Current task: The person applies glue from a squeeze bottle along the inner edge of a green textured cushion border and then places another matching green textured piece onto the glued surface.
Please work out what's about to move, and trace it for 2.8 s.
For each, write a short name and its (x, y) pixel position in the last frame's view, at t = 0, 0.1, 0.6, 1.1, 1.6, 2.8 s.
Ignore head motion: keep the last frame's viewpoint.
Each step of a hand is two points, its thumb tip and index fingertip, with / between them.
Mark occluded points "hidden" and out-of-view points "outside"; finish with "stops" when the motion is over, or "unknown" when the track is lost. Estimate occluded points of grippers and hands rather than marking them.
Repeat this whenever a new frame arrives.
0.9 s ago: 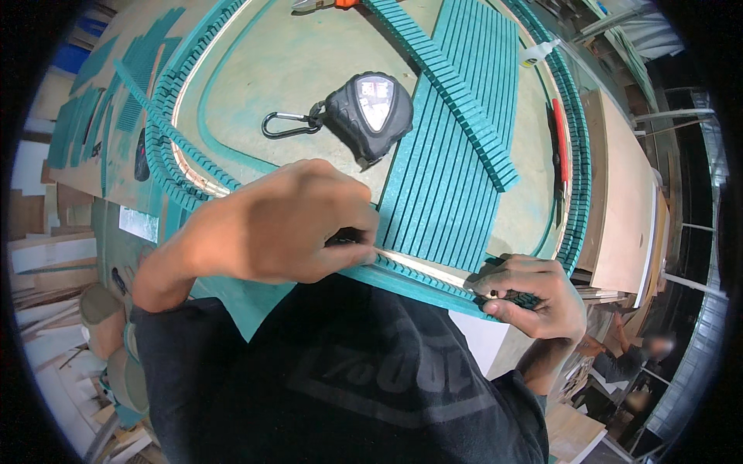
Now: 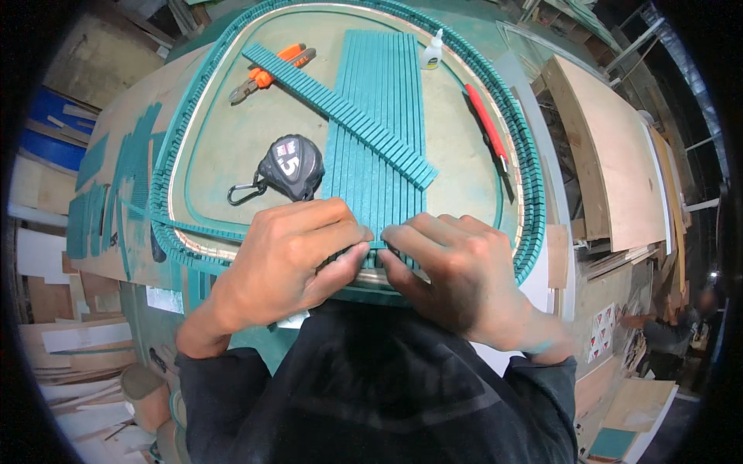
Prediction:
long thin green strip: (223, 234) (228, 234) (260, 232) (269, 258) (253, 235) (230, 206)
left hand: (357, 258)/(360, 244) (367, 249)/(373, 234) (405, 223)/(413, 208) (405, 213)/(412, 195) (388, 228)/(396, 211) (301, 267)/(313, 255)
right hand: (388, 260)/(406, 252) (396, 250)/(415, 246) (430, 227)/(446, 226) (429, 234)/(442, 226) (444, 239)/(433, 230) (375, 295)/(356, 274)

